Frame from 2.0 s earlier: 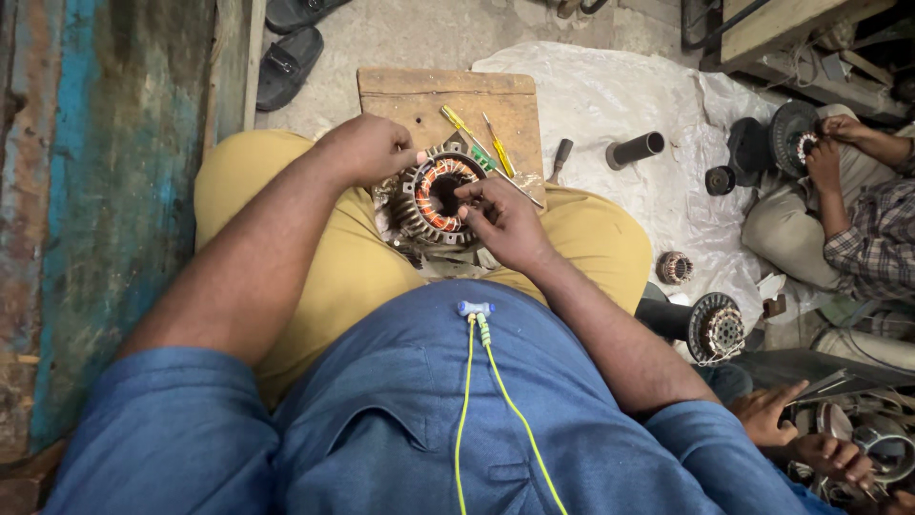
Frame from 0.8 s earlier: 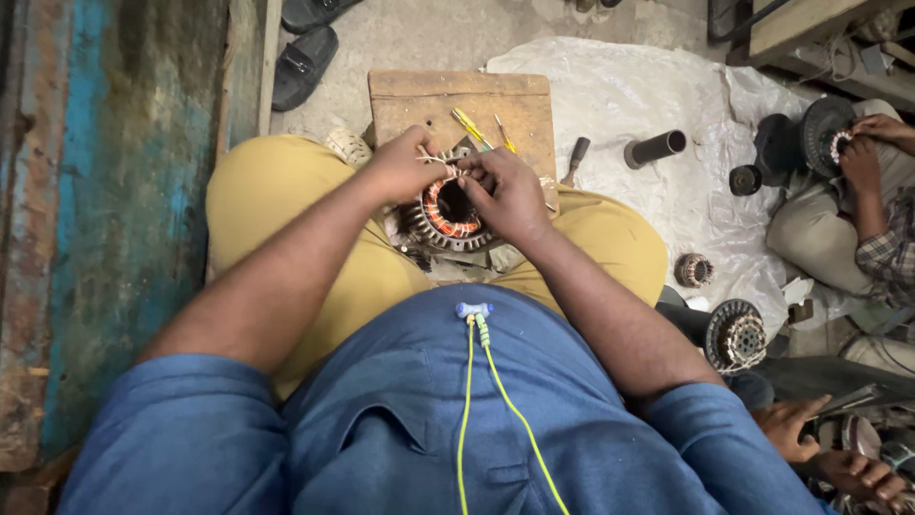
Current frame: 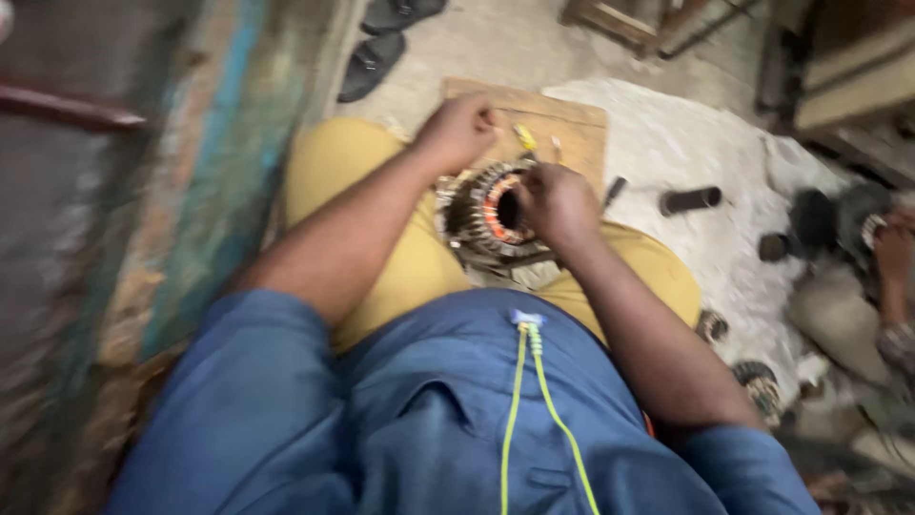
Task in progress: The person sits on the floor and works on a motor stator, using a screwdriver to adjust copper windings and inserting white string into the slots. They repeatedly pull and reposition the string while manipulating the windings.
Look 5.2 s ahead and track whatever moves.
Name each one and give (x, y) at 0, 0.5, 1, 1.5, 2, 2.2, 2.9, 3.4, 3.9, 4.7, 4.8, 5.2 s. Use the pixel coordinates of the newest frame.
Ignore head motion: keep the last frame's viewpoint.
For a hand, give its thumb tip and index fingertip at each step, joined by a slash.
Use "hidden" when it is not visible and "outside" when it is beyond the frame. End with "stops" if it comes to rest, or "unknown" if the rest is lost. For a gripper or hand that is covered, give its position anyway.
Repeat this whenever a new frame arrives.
motor stator with copper windings: (496, 209) (507, 210) (502, 210) (515, 207) (514, 207) (515, 208) (514, 209) (514, 207) (514, 207) (524, 211) stops
white string: (507, 146) (514, 134) (506, 142) (523, 168) (505, 163) (508, 166) (514, 161) (514, 158) (515, 154) (526, 157) stops
left hand: (496, 134)/(490, 120) (504, 129)/(500, 121) (505, 137)/(495, 128) (496, 161)/(511, 155) (493, 159)/(505, 157) (495, 162)/(504, 158) (510, 142)/(501, 134) (511, 139)/(503, 128) (514, 139)/(504, 127) (528, 147)/(525, 139) stops
right hand: (517, 187)/(529, 182) (535, 181)/(543, 176) (523, 180)/(528, 175) (546, 175)/(546, 174) (529, 182)/(538, 178) (527, 182)/(535, 176) (527, 188)/(532, 178) (532, 190)/(531, 180) (538, 212)/(526, 194) (532, 175)/(535, 157) (520, 172)/(527, 160) (523, 175)/(533, 172)

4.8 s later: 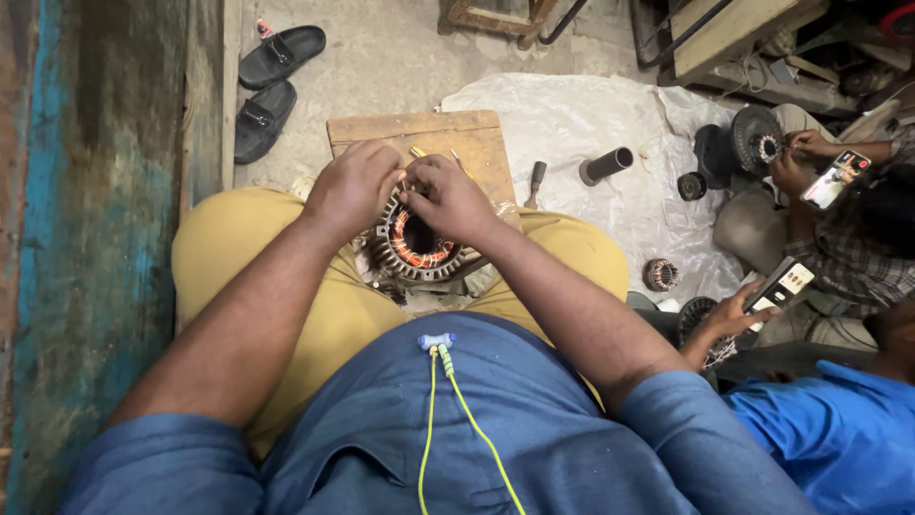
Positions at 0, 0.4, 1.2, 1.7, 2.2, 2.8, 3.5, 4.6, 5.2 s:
motor stator with copper windings: (420, 236) (417, 235) (414, 235) (422, 237) (437, 225) stops
white string: (403, 177) (404, 182) (402, 183) (397, 180) (399, 191) (434, 212) (467, 213) (507, 236) (606, 244)
left hand: (399, 174)/(394, 166) (403, 177)/(395, 169) (401, 171)/(394, 165) (392, 171)/(388, 160) (395, 182)/(379, 178) (386, 166)/(359, 182) (388, 170)/(361, 181) (313, 124)/(310, 141) (345, 111)/(332, 134)
right hand: (403, 198)/(407, 184) (409, 199)/(417, 193) (404, 194)/(416, 190) (410, 196)/(414, 188) (408, 208)/(412, 202) (495, 252)/(490, 251) (528, 245)/(524, 250) (765, 378)/(758, 371) outside

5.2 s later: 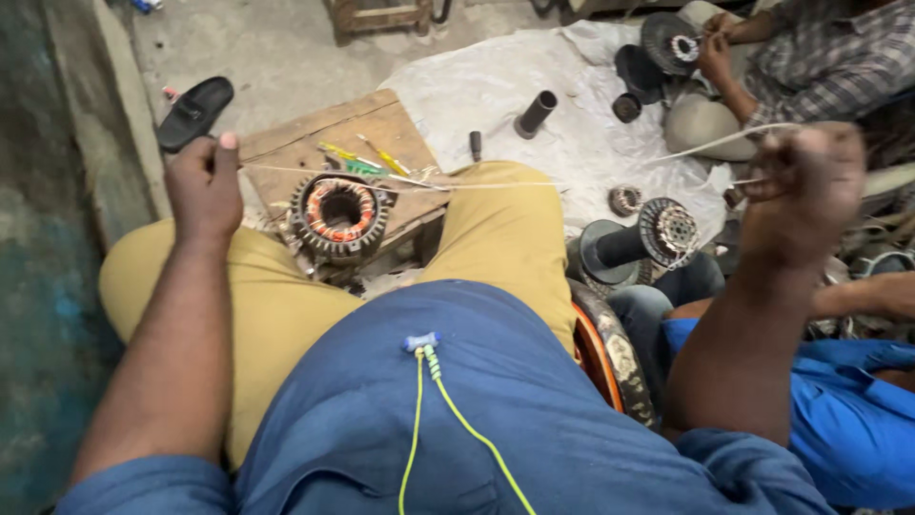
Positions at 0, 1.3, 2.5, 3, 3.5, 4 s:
white string: (500, 185) (422, 207) (477, 208) (458, 212) (496, 214) (457, 208)
thin copper wire needle: hidden (358, 220) (369, 249) (363, 260) (343, 217) (364, 251)
left hand: (233, 139)/(232, 164) (314, 227)/(314, 215) (360, 251)/(357, 248) (343, 262)/(322, 269) (281, 199)/(296, 211) (320, 215)/(341, 224)
right hand: (810, 149)/(806, 157) (487, 210)/(480, 223) (379, 251)/(380, 241) (386, 260)/(390, 258) (412, 229)/(416, 228) (379, 257)/(387, 250)

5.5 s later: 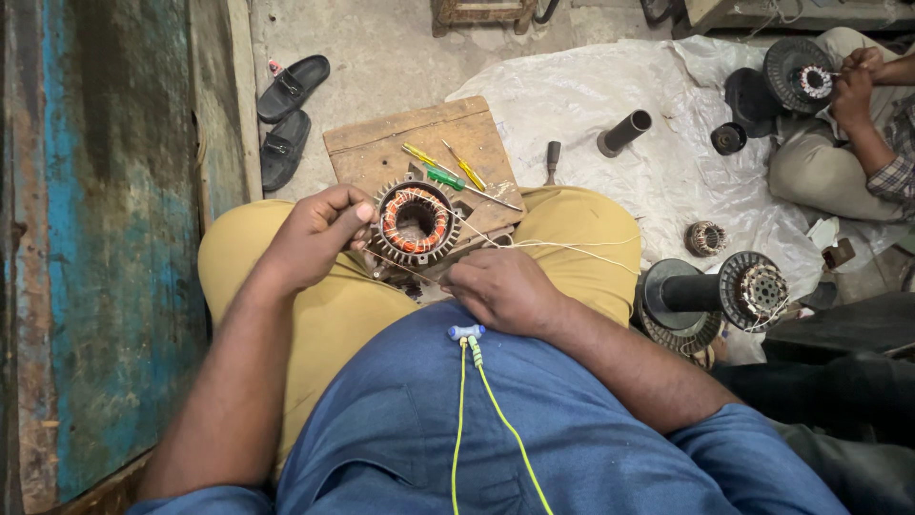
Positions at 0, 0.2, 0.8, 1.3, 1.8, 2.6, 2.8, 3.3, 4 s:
white string: (550, 245) (551, 247) (468, 245) (552, 156) (471, 201) (532, 229) (532, 232) (522, 229) (528, 224)
thin copper wire needle: (383, 282) (426, 270) hidden hidden hidden (446, 176) (454, 160) (395, 228) (398, 222)
left hand: (369, 210)/(375, 220) (365, 193)/(368, 204) (343, 170)/(346, 180) (285, 145)/(293, 153) (343, 166)/(351, 172) (370, 180)/(381, 184) (371, 159)/(374, 171) (387, 186)/(380, 182) (384, 196)/(377, 186)
right hand: (455, 293)/(455, 286) (460, 287)/(460, 280) (493, 264)/(503, 260) (655, 147)/(661, 144) (493, 230)/(483, 220) (418, 215)/(410, 211) (419, 204)/(415, 200) (408, 228)/(410, 223) (416, 226)/(417, 220)

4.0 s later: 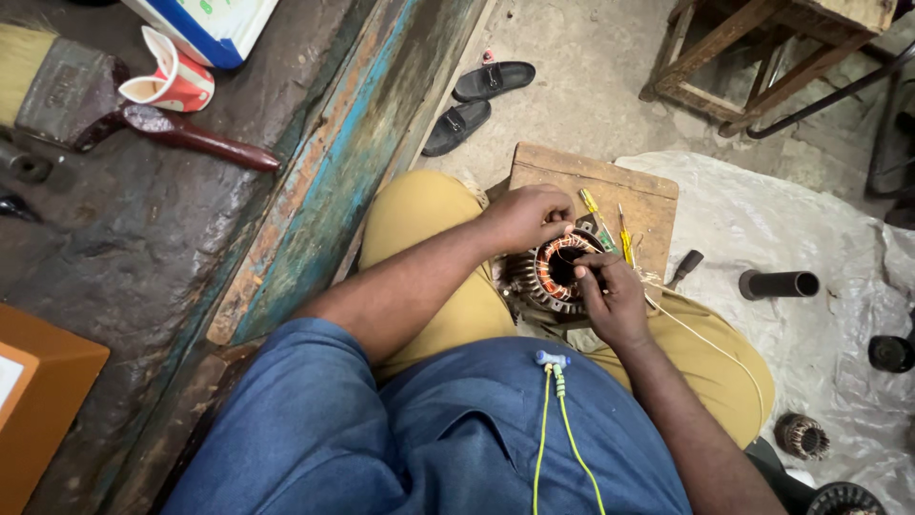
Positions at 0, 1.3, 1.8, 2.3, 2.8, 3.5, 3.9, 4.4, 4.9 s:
motor stator with copper windings: (562, 269) (562, 269) (562, 269) (562, 269) (562, 269) (562, 269) (559, 259) (559, 259) (577, 258)
white string: (689, 328) (688, 329) (693, 327) (701, 320) (700, 322) (709, 326) (713, 321) (707, 324) (682, 316)
thin copper wire needle: (566, 257) (566, 258) (565, 255) hidden hidden (580, 261) (588, 254) (583, 260) hidden
left hand: (569, 231)/(566, 219) (564, 231)/(564, 221) (564, 226)/(561, 213) (570, 232)/(565, 221) (574, 228)/(570, 227) (560, 209)/(560, 202) (553, 261)/(555, 199) (544, 246)/(556, 201) (578, 239)/(606, 218)
right hand: (581, 270)/(583, 265) (580, 269)/(582, 265) (582, 265)/(582, 257) (625, 280)/(644, 268) (579, 264)/(585, 246) (591, 284)/(590, 272) (598, 289)/(596, 277) (592, 296)/(589, 283) (604, 313)/(603, 299)

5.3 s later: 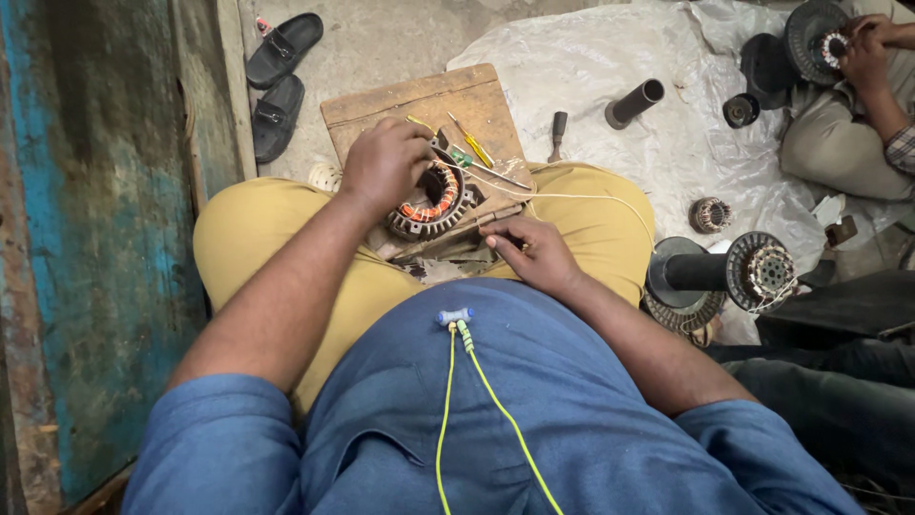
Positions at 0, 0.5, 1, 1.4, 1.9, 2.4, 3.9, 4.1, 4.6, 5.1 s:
white string: (543, 196) (530, 184) (533, 185) (546, 188) (553, 194) (545, 194) (536, 204) (538, 208) (538, 213) (541, 223)
left hand: (424, 161)/(427, 155) (406, 150)/(401, 143) (395, 143)/(393, 140) (393, 144)/(390, 141) (398, 145)/(396, 141) (401, 145)/(398, 142) (419, 152)/(413, 143) (425, 155)/(418, 146) (420, 152)/(417, 145) (389, 143)/(385, 140)
right hand: (491, 242)/(487, 231) (487, 241)/(482, 230) (464, 230)/(456, 220) (447, 202)/(443, 198) (444, 197)/(435, 195) (431, 186)/(439, 186) (427, 196)/(430, 193) (435, 196)/(443, 196) (429, 193)/(434, 194) (427, 203)/(430, 200)

